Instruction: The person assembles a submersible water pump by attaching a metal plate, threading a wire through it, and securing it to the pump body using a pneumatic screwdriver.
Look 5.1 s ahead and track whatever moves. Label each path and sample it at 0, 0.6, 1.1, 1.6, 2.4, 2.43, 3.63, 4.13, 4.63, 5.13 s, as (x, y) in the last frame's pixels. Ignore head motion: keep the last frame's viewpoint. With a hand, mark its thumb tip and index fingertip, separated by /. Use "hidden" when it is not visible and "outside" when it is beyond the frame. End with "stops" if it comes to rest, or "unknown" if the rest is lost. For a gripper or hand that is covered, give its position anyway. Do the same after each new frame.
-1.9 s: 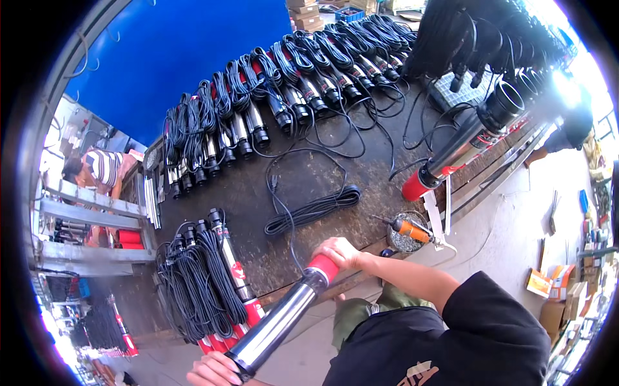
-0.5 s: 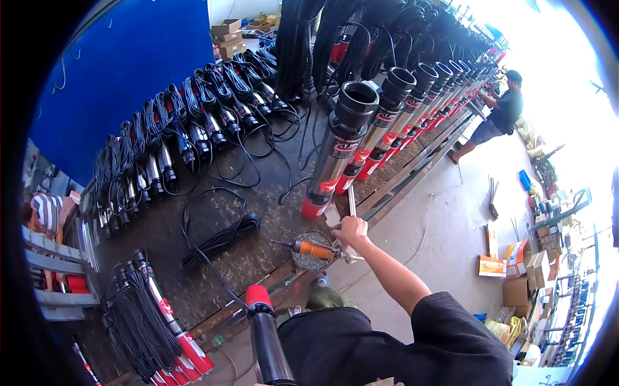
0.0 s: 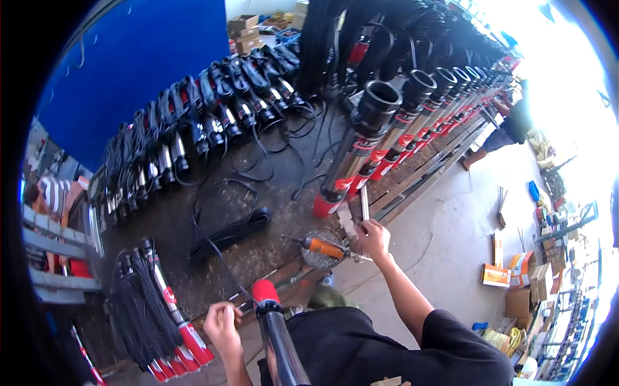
steel submersible pump with red base: (277, 340) (277, 340) (278, 352) (279, 349) (192, 283) (193, 272) (236, 261) (234, 260) (240, 262) (241, 263)
thin perforated metal plate: (347, 222) (254, 294) (261, 311) (249, 318) hidden hidden (255, 284) (252, 280) stops
left hand: (228, 306)/(233, 309) (247, 312)/(246, 297) (266, 337)/(262, 313) (276, 324)/(262, 309) (238, 284)/(236, 282) (232, 275)/(232, 278) (254, 274)/(248, 277) (268, 279)/(243, 278) (268, 280)/(249, 275) (265, 273)/(259, 269)
right hand: (358, 228)/(362, 226) (277, 279)/(278, 259) (291, 307)/(279, 302) (306, 310)/(281, 304) (238, 294)/(225, 282) (235, 287)/(223, 275) (253, 284)/(252, 281) (253, 274)/(261, 265) (255, 272)/(266, 273) (298, 255)/(301, 250)

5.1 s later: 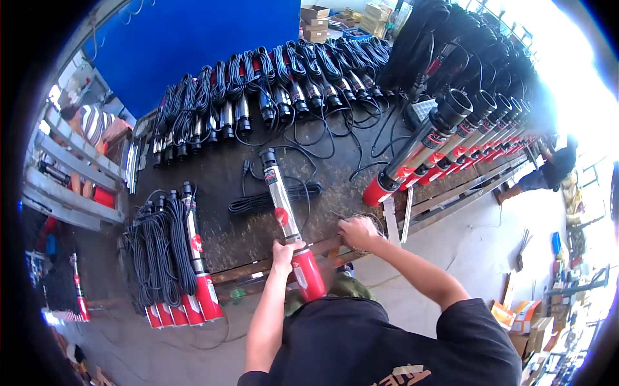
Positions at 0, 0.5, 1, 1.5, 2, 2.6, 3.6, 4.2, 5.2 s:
orange pneumatic screwdriver: (364, 230) (364, 230) (364, 230) (364, 230) (364, 230) (373, 231) (352, 218) (330, 223) (328, 223)
right hand: (339, 234)/(343, 230) (361, 245)/(361, 244) (352, 240)/(350, 238) (301, 235)/(303, 230) (308, 232)/(308, 229) (357, 214)/(350, 215) (308, 214)/(309, 207) (317, 223)/(322, 215) (316, 223)/(320, 215)

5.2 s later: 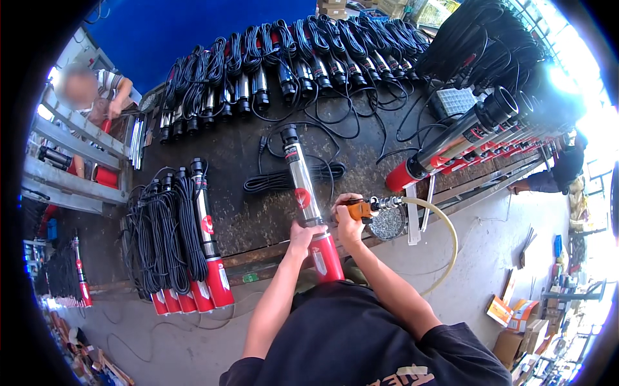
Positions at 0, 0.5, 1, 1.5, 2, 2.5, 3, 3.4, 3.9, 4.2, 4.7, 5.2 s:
orange pneumatic screwdriver: (359, 209) (355, 211) (396, 241) (433, 268) (430, 263) (431, 246) (438, 248) (451, 253) (448, 251) (442, 246) (428, 245) (417, 239)
left hand: (324, 228)/(313, 218) (319, 226)/(316, 217) (318, 217)/(302, 207) (364, 212)/(363, 206) (368, 218)/(364, 214) (374, 219)/(369, 216) (371, 222)/(372, 220) (367, 209)/(367, 218) (349, 205)/(353, 208) (352, 204)/(355, 205) (336, 204)/(342, 211) (319, 204)/(333, 211)
right hand: (339, 207)/(344, 199) (323, 215)/(330, 208) (331, 196)/(336, 208) (403, 240)/(408, 241) (400, 242)/(406, 245) (402, 235)/(406, 233) (406, 228)/(409, 227) (403, 222)/(408, 220) (398, 219)/(404, 218) (392, 214)/(399, 213) (381, 212)/(383, 209) (374, 209)/(377, 204)

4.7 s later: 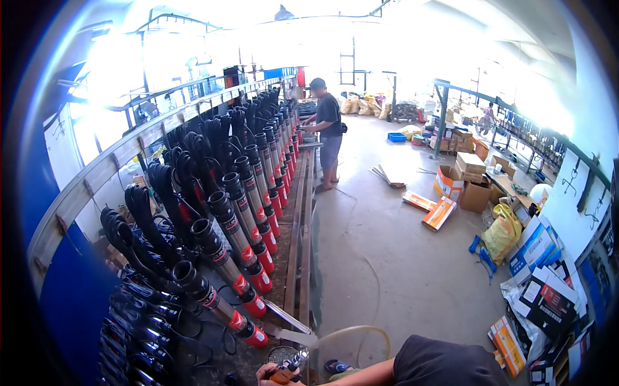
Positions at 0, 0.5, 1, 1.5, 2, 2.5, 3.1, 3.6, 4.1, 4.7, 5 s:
orange pneumatic screwdriver: (284, 372) (275, 381) outside outside outside outside outside outside outside outside outside
right hand: (259, 382)/(259, 378) outside/(253, 381) outside outside outside outside outside outside outside outside outside

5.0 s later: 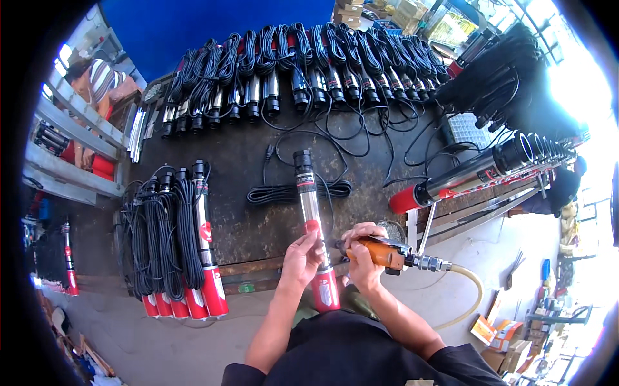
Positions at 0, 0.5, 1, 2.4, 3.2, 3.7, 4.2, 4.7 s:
steel submersible pump with red base: (314, 228) (314, 228) (322, 231) (314, 229) (320, 229) (309, 219) (318, 227) (321, 240)
orange pneumatic screwdriver: (381, 254) (374, 211) (345, 170) (359, 163) (342, 158) (326, 151) (323, 147) (346, 183)
left hand: (312, 235)/(316, 235) (310, 206)/(321, 206) (315, 175)/(319, 178) (313, 179)/(319, 179) (314, 174)/(318, 174) (322, 202)/(317, 203) (348, 248)/(316, 233) (340, 261)/(314, 245)
right hand: (354, 246)/(361, 235) (351, 206)/(356, 192) (328, 168)/(330, 159) (340, 163)/(340, 151) (327, 159)/(328, 149) (314, 156)/(313, 150) (312, 151)/(310, 146) (330, 175)/(338, 163)

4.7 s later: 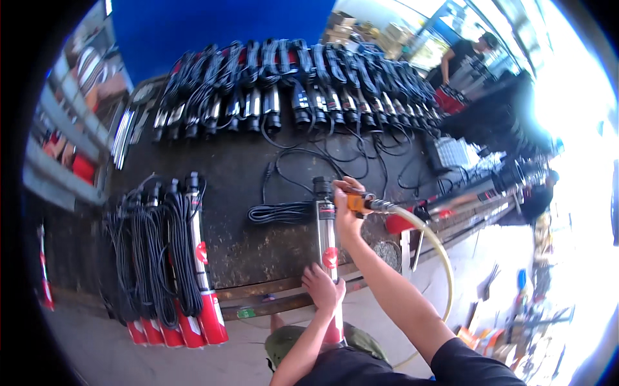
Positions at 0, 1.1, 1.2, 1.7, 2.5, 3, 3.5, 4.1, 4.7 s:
steel submersible pump with red base: (329, 259) (282, 270) (300, 275) (303, 270) (338, 260) stops
orange pneumatic screwdriver: (357, 203) (381, 252) stops
long shiny metal cable guard: hidden (416, 241) (416, 241) (416, 241) (413, 266) (417, 310) (418, 354) (403, 314) (390, 281)
coiled black power cable: (295, 212) (295, 212) (295, 212) (295, 212) (295, 212) hidden hidden hidden (311, 216)
left hand: (340, 280)/(314, 265) (293, 285)/(267, 273) (309, 286)/(284, 272) (316, 282)/(282, 271) (398, 302)/(391, 285) (382, 278)/(381, 268) (391, 293)/(384, 292) (409, 280)/(400, 275) (282, 148)/(288, 159)
right hand: (339, 194)/(346, 183) (316, 226)/(302, 238) (313, 202)/(301, 212) (387, 245)/(387, 240) (408, 278)/(402, 276) (424, 305)/(420, 299) (402, 295)/(404, 285) (413, 278)/(410, 271) (385, 304)/(383, 305)

